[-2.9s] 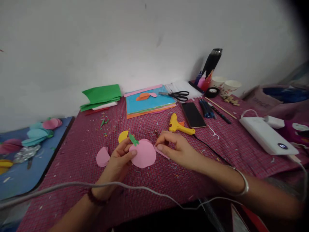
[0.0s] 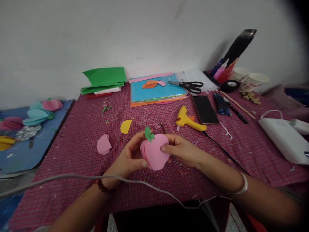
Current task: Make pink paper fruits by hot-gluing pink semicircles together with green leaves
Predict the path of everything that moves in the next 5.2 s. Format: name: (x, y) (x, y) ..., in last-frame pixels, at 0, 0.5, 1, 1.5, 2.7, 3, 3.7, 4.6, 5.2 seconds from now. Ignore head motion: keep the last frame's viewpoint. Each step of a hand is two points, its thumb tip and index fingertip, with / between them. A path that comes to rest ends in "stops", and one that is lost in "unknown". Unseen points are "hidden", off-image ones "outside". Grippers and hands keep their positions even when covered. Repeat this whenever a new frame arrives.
pink paper fruit with green leaf: (155, 151) (155, 151) (156, 151) (155, 149) (154, 144) (155, 144) (154, 149) (156, 158) (152, 158)
left hand: (148, 163)/(151, 134) (148, 164)/(152, 135) (147, 161)/(152, 135) (151, 154)/(151, 134) (144, 138)/(146, 137) (143, 140)/(146, 139) (154, 151)/(149, 151) (160, 171)/(162, 165) (156, 182)/(161, 174)
right hand: (160, 150)/(155, 147) (160, 151)/(155, 147) (160, 151)/(156, 147) (159, 151)/(155, 148) (161, 142)/(165, 143) (161, 141)/(165, 143) (161, 146)/(163, 146) (170, 140)/(165, 142) (169, 145)/(173, 146)

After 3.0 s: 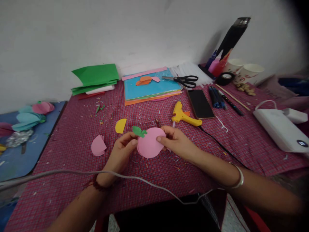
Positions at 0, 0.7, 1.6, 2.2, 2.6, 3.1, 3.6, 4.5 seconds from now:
pink paper fruit with green leaf: (151, 142) (149, 148) (152, 156) (149, 156) (148, 157) (145, 156) (147, 159) (158, 156)
folded pink paper semicircle: hidden hidden (163, 141) (163, 146) (160, 151) (158, 154) (159, 158) (171, 168)
left hand: (137, 140)/(140, 138) (149, 150)/(144, 150) (156, 169)/(159, 162) (152, 180)/(158, 172) (149, 188)/(158, 180) (143, 171)/(149, 170) (141, 158)/(139, 156) (156, 160)/(150, 157)
right hand: (156, 139)/(161, 141) (156, 144)/(158, 144) (165, 137)/(161, 139) (166, 142)/(169, 143) (160, 147)/(164, 145) (161, 151)/(158, 154) (162, 153)/(157, 156) (161, 160)/(169, 164)

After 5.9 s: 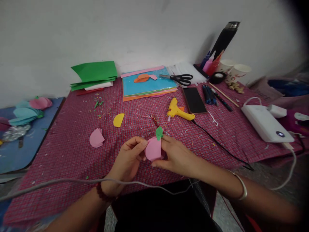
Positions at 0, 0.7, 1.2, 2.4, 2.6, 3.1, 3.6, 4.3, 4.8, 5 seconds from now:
pink paper fruit with green leaf: (154, 148) (155, 144) (148, 140) (148, 144) (148, 146) (150, 146) (150, 143) (144, 151) (134, 137) (139, 137)
left hand: (149, 143)/(146, 148) (154, 146)/(148, 138) (152, 140)/(146, 140) (135, 148)/(141, 148) (135, 149)/(142, 150) (135, 153)/(143, 156) (146, 162)/(146, 153) (137, 158)/(130, 151) (132, 143)/(135, 142) (140, 142)/(144, 140)
right hand: (152, 164)/(152, 149) (152, 158)/(155, 146) (157, 143)/(159, 141) (158, 136)/(160, 133) (159, 137)/(160, 136) (156, 143)/(156, 144) (156, 143)/(157, 141) (160, 146)/(155, 148) (159, 134)/(158, 136) (150, 144)/(148, 145)

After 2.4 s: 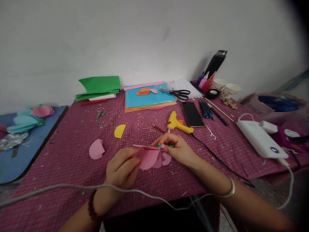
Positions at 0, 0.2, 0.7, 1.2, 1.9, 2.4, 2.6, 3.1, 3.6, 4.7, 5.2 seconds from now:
pink paper fruit with green leaf: (149, 157) (150, 159) (152, 159) (152, 156) (146, 163) (136, 149) (141, 149) (150, 150) (147, 153) (144, 157) (143, 157)
left hand: (136, 161)/(142, 162) (136, 162)/(143, 163) (136, 166)/(145, 170) (147, 176)/(147, 167) (138, 172)/(131, 164) (133, 156)/(136, 154) (141, 155)/(146, 153) (139, 143)/(135, 137) (146, 148)/(139, 151) (142, 150)/(141, 140) (144, 152)/(143, 146)
right hand: (159, 149)/(161, 146) (160, 150)/(161, 149) (158, 156)/(157, 157) (158, 157)/(159, 155) (161, 160)/(156, 161) (160, 147)/(159, 149) (152, 158)/(149, 159) (154, 152)/(158, 152) (151, 145)/(154, 141) (157, 151)/(150, 149) (151, 151)/(149, 148)

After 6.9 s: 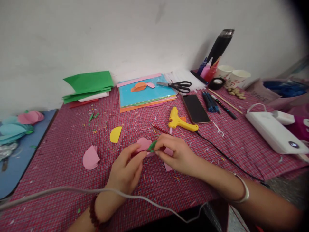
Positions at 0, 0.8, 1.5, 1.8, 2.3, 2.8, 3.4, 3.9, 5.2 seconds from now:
pink paper fruit with green leaf: (144, 147) (156, 152) (155, 154) (153, 152) (152, 155) (154, 165) (148, 163) (156, 172) (153, 165)
left hand: (139, 159)/(147, 153) (150, 164)/(155, 165) (155, 170)/(162, 168) (155, 169)/(161, 167) (151, 169)/(158, 167) (147, 162)/(148, 163) (143, 158)/(140, 160) (151, 166)/(145, 163) (147, 171)/(146, 170)
right hand: (158, 151)/(156, 154) (159, 150)/(165, 150) (160, 157)/(164, 157) (160, 161)/(158, 158) (157, 149)/(161, 154) (156, 154)/(162, 160) (160, 163)/(164, 161) (155, 153)/(155, 150) (161, 152)/(164, 151)

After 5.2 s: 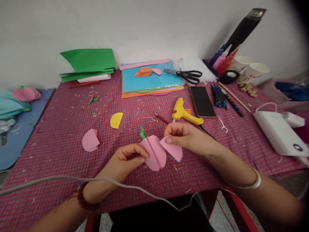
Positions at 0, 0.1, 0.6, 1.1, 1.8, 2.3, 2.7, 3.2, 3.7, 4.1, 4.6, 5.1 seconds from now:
pink paper fruit with green leaf: (153, 153) (151, 153) (153, 146) (153, 145) (148, 142) (141, 139) (151, 140) (144, 149) (148, 155) stops
folded pink paper semicircle: (172, 148) (168, 150) (163, 158) (164, 160) (171, 145) (153, 139) (147, 139) (140, 137) (145, 149) stops
yellow hot glue gun: (184, 113) (184, 113) (184, 113) (184, 113) (184, 113) (184, 113) (184, 113) (184, 113) (182, 111) (176, 119) (165, 135) (166, 136)
left hand: (147, 158)/(146, 157) (147, 158)/(146, 158) (159, 157)/(153, 153) (167, 163)/(159, 151) (145, 142)/(146, 136) (146, 148)/(145, 140) (142, 145)/(144, 146) (129, 139)/(135, 136) (139, 153)/(148, 149) (135, 164)/(143, 160) (143, 169)/(148, 165) (144, 169)/(148, 165)
right hand: (164, 141)/(167, 141) (161, 144)/(165, 144) (157, 153)/(161, 151) (163, 158)/(164, 156) (165, 133)/(166, 134) (161, 143)/(153, 133) (168, 131)/(161, 127) (155, 145)/(148, 147) (184, 118)/(183, 109) unknown

